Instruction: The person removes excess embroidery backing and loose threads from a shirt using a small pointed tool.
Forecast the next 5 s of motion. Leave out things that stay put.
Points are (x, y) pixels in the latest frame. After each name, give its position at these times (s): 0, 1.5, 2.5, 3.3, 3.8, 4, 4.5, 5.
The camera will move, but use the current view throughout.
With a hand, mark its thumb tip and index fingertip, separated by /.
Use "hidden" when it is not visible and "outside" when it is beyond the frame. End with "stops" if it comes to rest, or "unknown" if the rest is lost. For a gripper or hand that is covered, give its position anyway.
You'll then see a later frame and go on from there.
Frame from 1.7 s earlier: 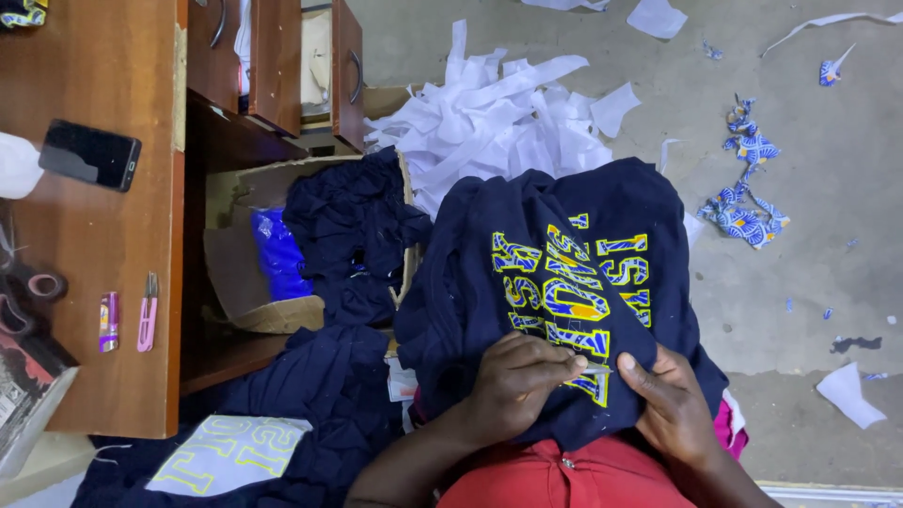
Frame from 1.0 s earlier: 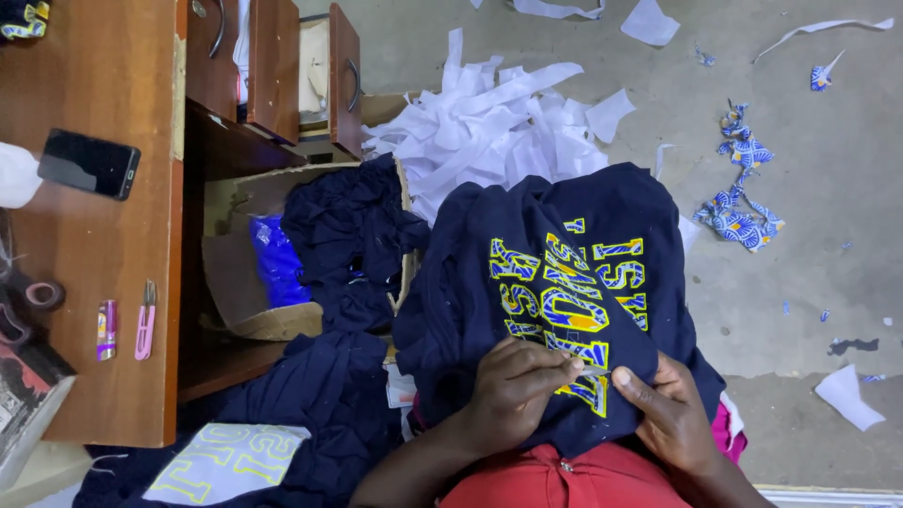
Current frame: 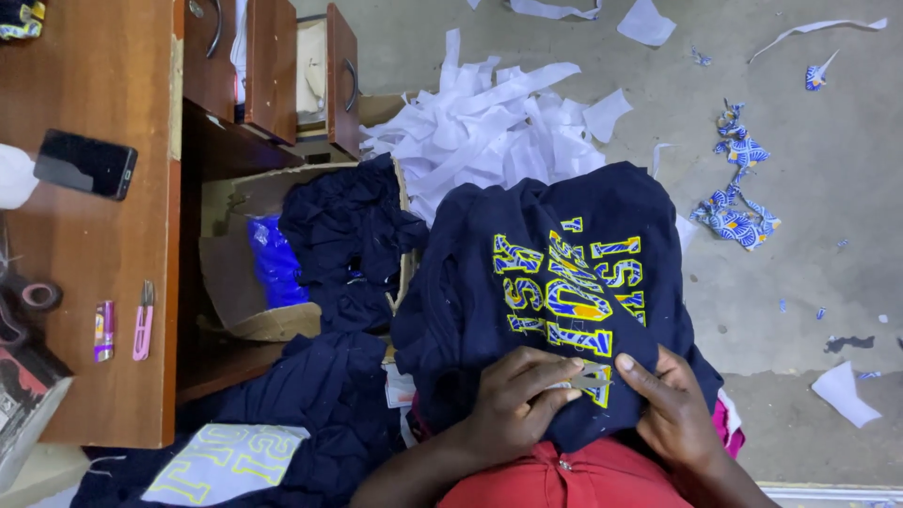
navy shirt with yellow and blue lettering: (553, 305) (557, 282) (556, 301) (558, 298) (562, 297) (562, 294) (557, 297) (579, 295)
small metal thread snips: (580, 377) (559, 356) (541, 345) (539, 340) (553, 352) (535, 332) (553, 333) (538, 340)
left hand: (572, 391)/(578, 365) (551, 376)/(553, 351) (527, 356)/(545, 332) (532, 352)/(537, 326) (546, 355)/(549, 344) (535, 347)/(531, 323) (553, 345)/(552, 322) (537, 350)/(530, 330)
right hand: (621, 363)/(598, 346) (600, 357)/(609, 379) (629, 412)/(600, 340) (629, 420)/(605, 354) (629, 421)/(607, 368) (626, 424)/(606, 358) (628, 410)/(605, 337) (641, 379)/(631, 325)

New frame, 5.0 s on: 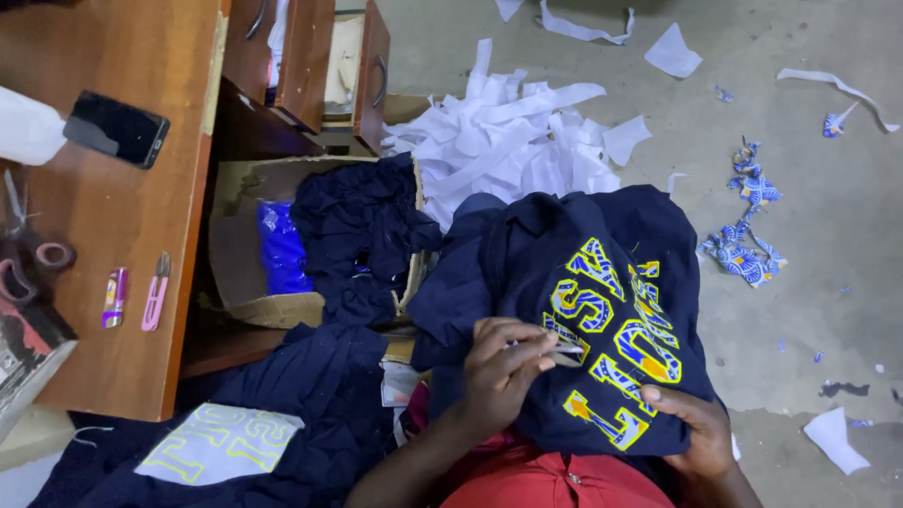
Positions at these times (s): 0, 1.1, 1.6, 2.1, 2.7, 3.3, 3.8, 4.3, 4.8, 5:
small metal thread snips: (560, 351) (570, 360) (576, 359) (583, 366) (575, 365) (569, 368) (576, 370) (578, 361) (581, 370) (577, 357)
left hand: (557, 361)/(554, 341) (565, 363)/(571, 353) (575, 365)/(577, 348) (578, 372)/(586, 358) (568, 376)/(570, 350) (566, 383)/(560, 361) (570, 381)/(571, 363) (566, 376)/(584, 357) (565, 377)/(577, 364) (568, 371)/(575, 347)
right hand: (650, 399)/(642, 344) (635, 408)/(628, 374) (635, 403)/(626, 365) (630, 407)/(623, 361) (623, 400)/(623, 359) (614, 396)/(611, 367) (618, 394)/(620, 354) (635, 379)/(619, 348) (633, 380)/(622, 346) (623, 388)/(616, 346)

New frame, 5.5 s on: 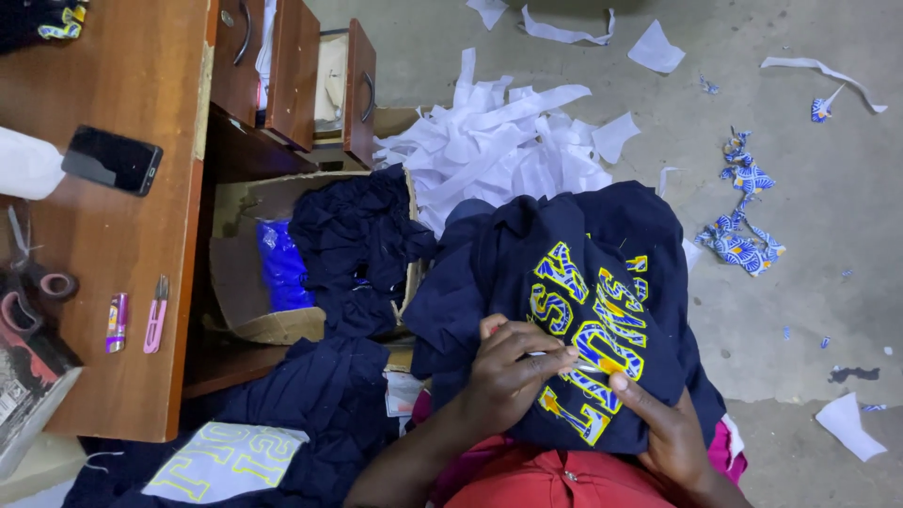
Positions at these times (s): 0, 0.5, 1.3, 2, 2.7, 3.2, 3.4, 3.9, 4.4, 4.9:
small metal thread snips: (573, 363) (572, 372) (578, 379) (590, 381) (579, 379) (588, 389) (571, 376) (567, 372) (585, 382) (577, 375)
left hand: (566, 365)/(574, 355) (565, 384)/(573, 365) (569, 385)/(582, 373) (587, 393)/(598, 372) (576, 389)/(582, 368) (580, 394)/(587, 384) (569, 387)/(574, 364) (565, 382)/(569, 360) (574, 391)/(587, 374) (568, 381)/(577, 370)
right hand: (616, 382)/(606, 341) (629, 368)/(611, 339) (634, 364)/(618, 340) (631, 364)/(609, 347) (633, 362)/(615, 343) (623, 364)/(603, 344) (627, 366)/(608, 343) (633, 367)/(617, 345) (620, 372)/(603, 351) (621, 377)/(602, 355)

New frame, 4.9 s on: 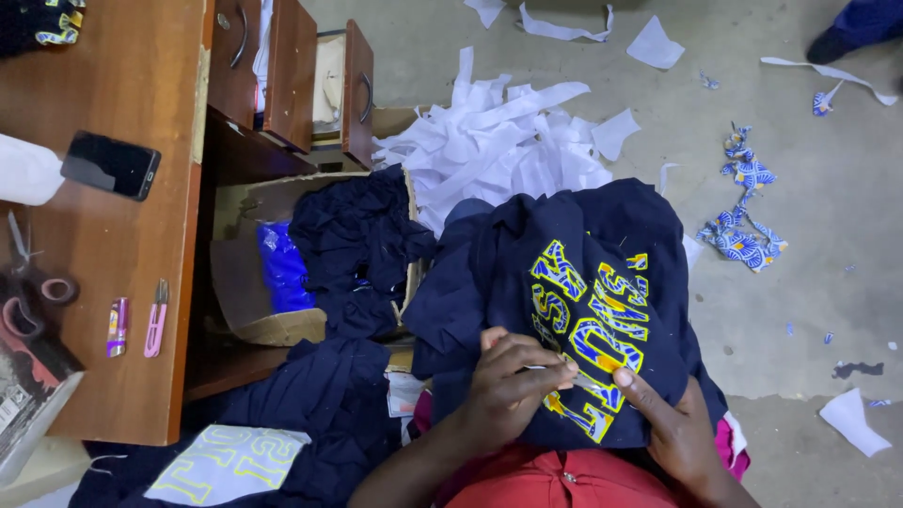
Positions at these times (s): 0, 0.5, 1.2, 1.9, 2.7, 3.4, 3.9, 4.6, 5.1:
small metal thread snips: (576, 377) (555, 364) (549, 369) (551, 373) (552, 382) (555, 377) (561, 382) (558, 372) (566, 380)
left hand: (566, 383)/(576, 373) (551, 376)/(553, 350) (548, 378)/(549, 354) (550, 379)/(551, 362) (548, 388)/(549, 368) (548, 376)/(551, 368) (552, 387)/(559, 371) (554, 382)/(557, 358) (558, 382)/(564, 366)
right hand: (620, 379)/(601, 357) (650, 376)/(621, 354) (638, 383)/(619, 344) (641, 391)/(621, 351) (665, 368)/(630, 348) (665, 363)/(623, 349) (670, 374)/(636, 363) (643, 401)/(622, 374) (639, 405)/(624, 371)

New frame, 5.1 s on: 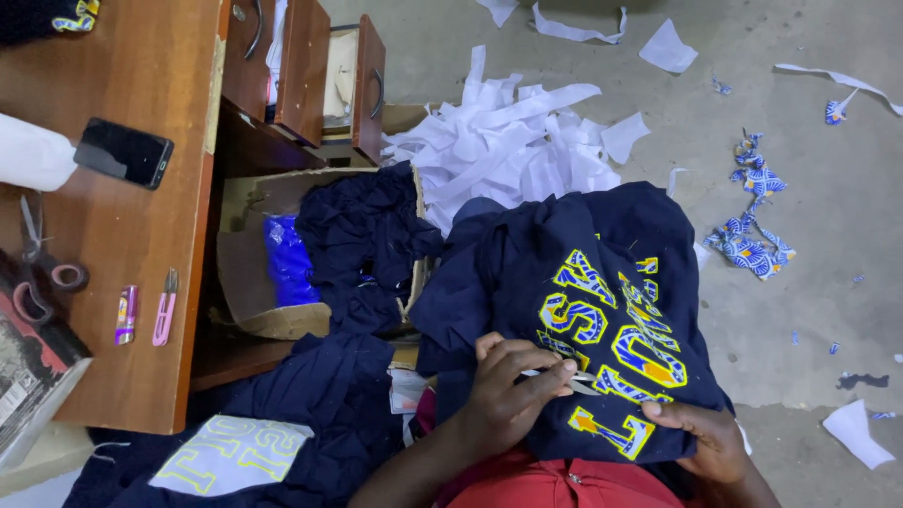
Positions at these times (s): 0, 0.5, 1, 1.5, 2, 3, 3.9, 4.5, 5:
navy shirt with yellow and blue lettering: (584, 319) (587, 317) (582, 320) (582, 318) (575, 322) (574, 320) (569, 320) stops
small metal thread snips: (576, 381) (576, 383) (566, 377) (566, 378) (561, 361) (546, 366) (561, 361) (561, 359) (550, 356)
left hand: (567, 383)/(574, 367) (566, 383)/(576, 372) (557, 379)/(562, 367) (557, 379)/(562, 368) (558, 372)/(559, 345) (543, 379)/(538, 348) (556, 376)/(554, 350) (556, 376)/(556, 346) (548, 369)/(542, 343)
right hand: (648, 409)/(632, 374) (654, 419)/(642, 397) (649, 415)/(637, 388) (644, 417)/(634, 368) (608, 428)/(598, 384) (605, 420)/(597, 391) (615, 404)/(599, 371) (611, 411)/(596, 387) (604, 404)/(591, 374)

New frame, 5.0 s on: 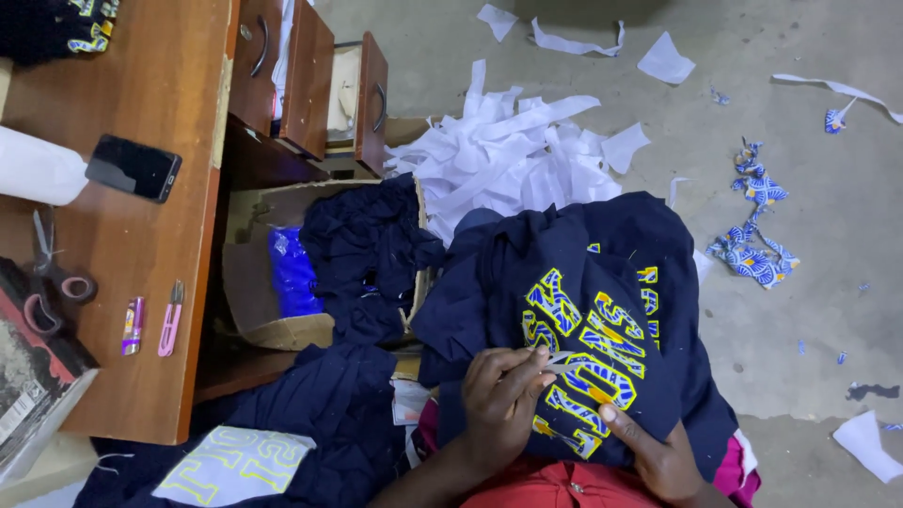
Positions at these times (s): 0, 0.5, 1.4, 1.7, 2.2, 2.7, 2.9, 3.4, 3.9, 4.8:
small metal thread snips: (555, 363) (562, 365) (566, 365) (559, 359) (563, 365) (579, 369) stops
left hand: (552, 376)/(548, 349) (555, 374)/(555, 351) (559, 378)/(561, 350) (558, 374)/(553, 344) (554, 372)/(559, 356) (572, 384)/(577, 358) (573, 385)/(579, 360) (573, 389)/(582, 364) (574, 386)/(578, 361) (568, 388)/(573, 362)
right hand: (608, 412)/(595, 383) (608, 419)/(593, 387) (601, 413)/(594, 389) (596, 416)/(589, 385) (596, 413)/(595, 385) (621, 393)/(593, 362) (639, 372)/(618, 355) (628, 401)/(615, 373) (623, 391)/(607, 358) (616, 398)/(598, 372)

